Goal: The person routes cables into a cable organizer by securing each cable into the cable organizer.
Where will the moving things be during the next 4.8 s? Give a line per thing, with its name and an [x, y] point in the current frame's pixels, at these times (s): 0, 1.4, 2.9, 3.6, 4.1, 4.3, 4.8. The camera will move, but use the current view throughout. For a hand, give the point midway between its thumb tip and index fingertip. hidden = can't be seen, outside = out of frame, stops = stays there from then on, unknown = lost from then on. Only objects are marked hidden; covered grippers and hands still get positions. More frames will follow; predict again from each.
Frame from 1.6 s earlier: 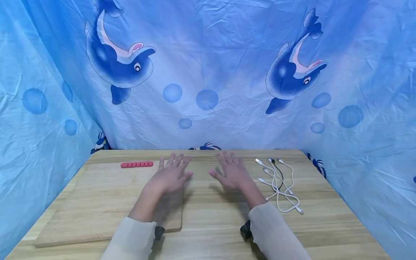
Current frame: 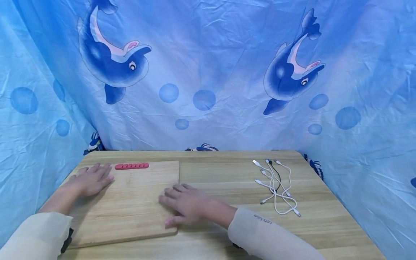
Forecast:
wooden board with red cable organizer: [117, 201] [122, 200] [153, 200] [167, 200] [175, 200] [178, 200] [186, 202]
left hand: [105, 172] [104, 175] [133, 176] [146, 177] unknown
right hand: [155, 213] [158, 224] unknown

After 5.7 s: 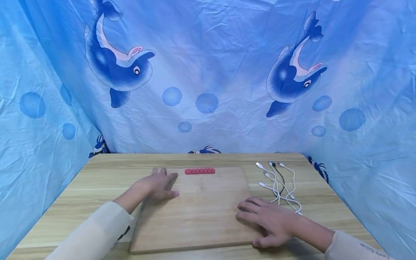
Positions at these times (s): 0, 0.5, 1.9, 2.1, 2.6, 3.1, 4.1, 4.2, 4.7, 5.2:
wooden board with red cable organizer: [196, 207] [198, 209] [204, 213] stops
right hand: [239, 230] [242, 236] [249, 220] [252, 205] [264, 179] [278, 165] [282, 169] [282, 169] [283, 171] [286, 168]

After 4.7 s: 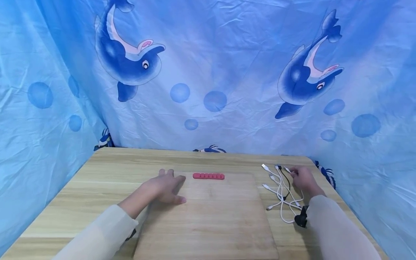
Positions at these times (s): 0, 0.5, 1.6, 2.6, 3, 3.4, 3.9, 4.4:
white USB cable: [302, 198] [305, 199] [303, 187] [281, 168] [248, 165] [235, 165] [236, 178] [237, 180]
left hand: [180, 191] [180, 191] [180, 191] [187, 187] [215, 174] [229, 162] [230, 163] [230, 168]
right hand: [290, 174] [293, 172] [292, 153] [267, 130] [239, 129] [228, 130] [229, 129] [224, 135]

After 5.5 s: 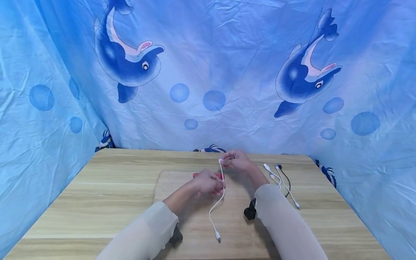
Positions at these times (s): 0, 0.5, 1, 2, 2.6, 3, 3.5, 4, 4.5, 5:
white USB cable: [221, 199] [218, 205] stops
left hand: [221, 189] [219, 196] stops
right hand: [218, 162] [217, 170] [217, 172] [218, 172] [226, 170] [247, 167] [270, 163] [282, 164] [278, 164] [279, 166]

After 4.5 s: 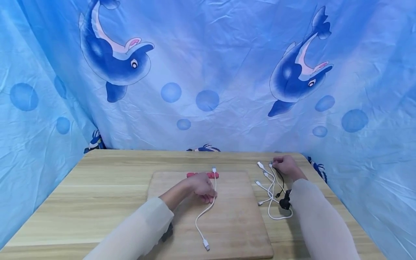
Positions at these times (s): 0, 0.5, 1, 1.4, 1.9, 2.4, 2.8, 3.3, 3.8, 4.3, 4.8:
short black cable: [283, 179] [283, 180] [287, 180] [288, 177] [284, 169] [267, 158] [255, 157] [234, 164] [221, 171] [216, 176] [211, 179]
left hand: [211, 199] [212, 200] [211, 202] [211, 203] [210, 203] [211, 193] [213, 176] [214, 169] [217, 170] [217, 172] [212, 175]
right hand: [272, 162] [272, 164] [276, 162] [279, 155] [275, 144] [264, 139] [251, 138] [230, 144] [218, 150] [215, 150] [212, 151]

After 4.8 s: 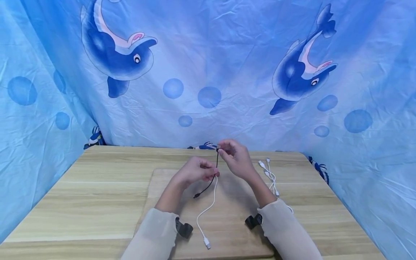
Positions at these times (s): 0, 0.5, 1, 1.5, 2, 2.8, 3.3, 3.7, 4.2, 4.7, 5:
short black cable: [214, 176] [212, 181] [211, 186] [210, 191] stops
left hand: [214, 173] [210, 178] [209, 184] [209, 188] stops
right hand: [215, 148] [209, 155] [208, 164] [209, 168] [210, 168] [211, 167] [236, 157] [256, 155] [269, 159] [268, 160] [266, 161]

